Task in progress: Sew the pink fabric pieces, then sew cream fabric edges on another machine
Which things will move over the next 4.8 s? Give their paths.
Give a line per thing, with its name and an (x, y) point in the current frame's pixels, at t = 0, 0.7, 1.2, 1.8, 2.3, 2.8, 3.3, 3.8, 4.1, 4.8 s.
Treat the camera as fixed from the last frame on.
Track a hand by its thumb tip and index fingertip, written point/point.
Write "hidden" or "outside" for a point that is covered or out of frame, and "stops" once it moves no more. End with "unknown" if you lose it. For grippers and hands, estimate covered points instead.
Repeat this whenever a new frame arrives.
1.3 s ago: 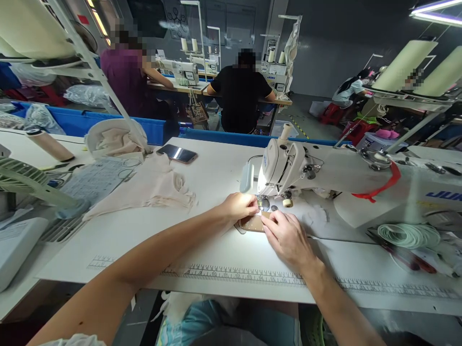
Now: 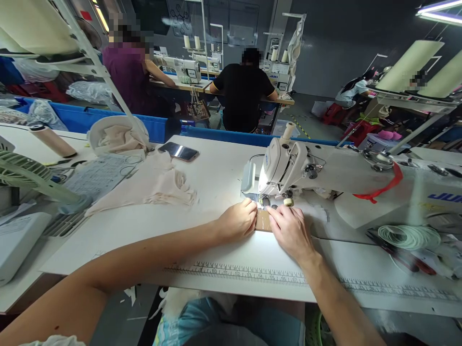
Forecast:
sheer pale pink fabric piece: (227, 229) (228, 223) (228, 220) (220, 224) (191, 258) (186, 214) stops
sheer pale pink fabric piece: (148, 185) (148, 185) (148, 185) (148, 185) (148, 185) (144, 182) (141, 184) (148, 201) (193, 224) (227, 227)
small white fabric strip: hidden hidden hidden (248, 212) (241, 225) (247, 224) (253, 222) (251, 224) (251, 219) (254, 216)
left hand: (256, 218)/(253, 217) (257, 218)/(253, 217) (257, 214)/(253, 215) (241, 207)/(236, 214) (214, 219)/(211, 224) (177, 193)/(183, 195) (182, 195)/(185, 197) (176, 186)/(178, 188) (215, 203)/(213, 211) (250, 211)/(248, 212)
right hand: (272, 215)/(265, 207) (280, 198)/(281, 213) (279, 199)/(278, 209) (253, 218)/(256, 216) (255, 219)/(254, 225) (263, 215)/(261, 218) (272, 220)/(269, 222) (275, 227)/(261, 222) (271, 231)/(256, 225) (272, 228)/(257, 220)

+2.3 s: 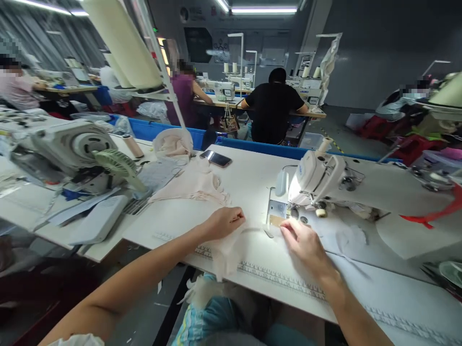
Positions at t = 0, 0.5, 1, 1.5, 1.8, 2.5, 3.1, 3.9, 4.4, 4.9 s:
sheer pale pink fabric piece: (227, 248) (225, 209) stops
sheer pale pink fabric piece: (191, 184) (190, 180) (188, 182) (196, 195) (225, 221) (256, 228) (255, 227) (250, 216) (250, 214) (250, 211)
small white fabric strip: (269, 229) (274, 230) (280, 229) (278, 230) (277, 226) (280, 224) (281, 224) hidden hidden hidden
left hand: (244, 220)/(241, 225) (213, 192)/(217, 195) (217, 195)/(219, 198) (218, 185)/(218, 188) (245, 206)/(242, 213) (277, 218)/(276, 219) (278, 216)/(276, 217) (283, 228)/(278, 229) (286, 227)/(279, 229) (285, 225)/(281, 227)
right hand: (283, 226)/(281, 231) (291, 223)/(287, 227) (300, 229)/(297, 232) (303, 237)/(289, 229) (298, 241)/(283, 232) (299, 238)/(285, 228) (294, 234)/(283, 223) (309, 229)/(296, 219) (310, 230)/(298, 221) (308, 211)/(308, 225)

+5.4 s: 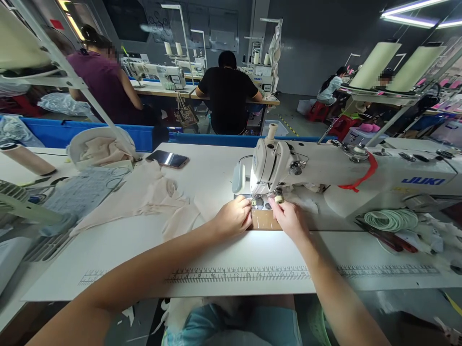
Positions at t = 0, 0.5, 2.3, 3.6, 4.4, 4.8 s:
sheer pale pink fabric piece: (180, 221) (185, 248) hidden hidden hidden hidden
sheer pale pink fabric piece: (214, 210) (221, 230) hidden hidden hidden hidden
sheer pale pink fabric piece: (134, 194) (134, 194) (134, 194) (137, 193) (144, 204) (160, 223)
small white fabric strip: hidden hidden (301, 209) (243, 218) stops
left hand: (250, 211)/(252, 212) (225, 216)/(217, 221) (294, 211)/(293, 210) (176, 202)/(181, 200) (181, 210)/(178, 214) (195, 222)/(188, 220)
right hand: (271, 199)/(274, 216) (207, 298)/(211, 252) (302, 221)/(302, 219) (251, 228)/(249, 222) (253, 227)/(248, 218) (254, 226)/(249, 217)

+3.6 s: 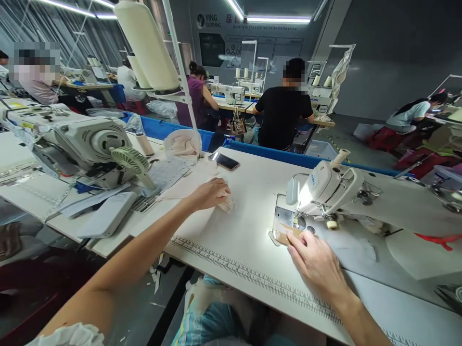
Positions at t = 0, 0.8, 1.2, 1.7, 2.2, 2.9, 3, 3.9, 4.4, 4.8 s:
sheer pale pink fabric piece: (199, 183) (204, 192) (209, 212) (232, 227) (221, 233) (259, 234) (258, 235) (259, 235) (265, 239) (263, 233)
left hand: (227, 198)/(231, 197) (233, 206)/(229, 208) (238, 220)/(233, 216) (263, 219)/(255, 221) (239, 239)/(235, 237) (288, 229)/(286, 228) (285, 227)/(283, 228) (285, 227)/(284, 229) (285, 244)/(285, 243) (287, 236)/(287, 234)
right hand: (291, 244)/(287, 238) (294, 244)/(288, 234) (294, 244)/(288, 233) (291, 243)/(288, 232) (293, 243)/(288, 232) (293, 243)/(290, 240) (293, 243)/(288, 235) (297, 242)/(291, 232) (296, 242)/(290, 230) (307, 236)/(301, 227)

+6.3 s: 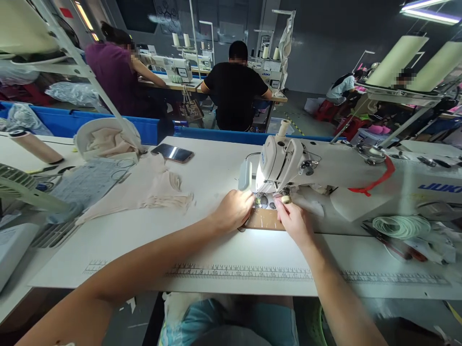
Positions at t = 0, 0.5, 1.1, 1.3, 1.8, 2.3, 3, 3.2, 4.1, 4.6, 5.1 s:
sheer pale pink fabric piece: (222, 221) (219, 233) (199, 264) (179, 249) (183, 217) stops
sheer pale pink fabric piece: (139, 187) (139, 187) (139, 187) (139, 187) (152, 198) (188, 230) (226, 231) (226, 232) (223, 231) (219, 215) (219, 215)
small white fabric strip: hidden (250, 210) (246, 221) (246, 222) (251, 220) (248, 219) (252, 215) (253, 214) hidden hidden hidden
left hand: (247, 205)/(249, 206) (242, 211)/(235, 220) (219, 217)/(218, 222) (195, 213)/(195, 216) (159, 179)/(163, 180) (213, 209)/(213, 215) (249, 209)/(248, 213) (249, 209)/(249, 212) (252, 226)/(253, 224) (252, 216)/(254, 216) (253, 217)/(254, 216)
right hand: (276, 200)/(274, 210) (248, 217)/(254, 217) (259, 215)/(260, 219) (257, 214)/(258, 222) (271, 212)/(267, 215) (268, 230)/(253, 225) (265, 230)/(252, 220) (270, 227)/(255, 221) (265, 222)/(255, 215) (278, 213)/(267, 204) (275, 208)/(269, 206)

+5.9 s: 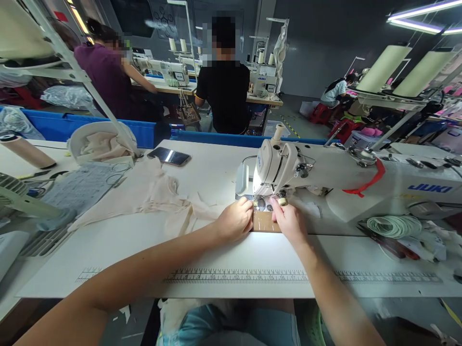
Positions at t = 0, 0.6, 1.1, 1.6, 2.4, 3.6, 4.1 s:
sheer pale pink fabric piece: (180, 219) (185, 254) (185, 326) (193, 310) hidden (211, 314) hidden
sheer pale pink fabric piece: (215, 213) (218, 235) (219, 315) (214, 303) hidden (234, 313) hidden
left hand: (251, 217)/(250, 217) (219, 220)/(212, 224) (154, 328)/(139, 337) (169, 306)/(171, 303) (291, 206)/(289, 200) (230, 206)/(229, 212) (183, 199)/(185, 200)
right hand: (271, 199)/(276, 219) (206, 304)/(211, 248) (236, 295)/(229, 303) (256, 335)/(246, 329) (304, 207)/(301, 208) (307, 205)/(306, 205) (310, 205)/(309, 202)

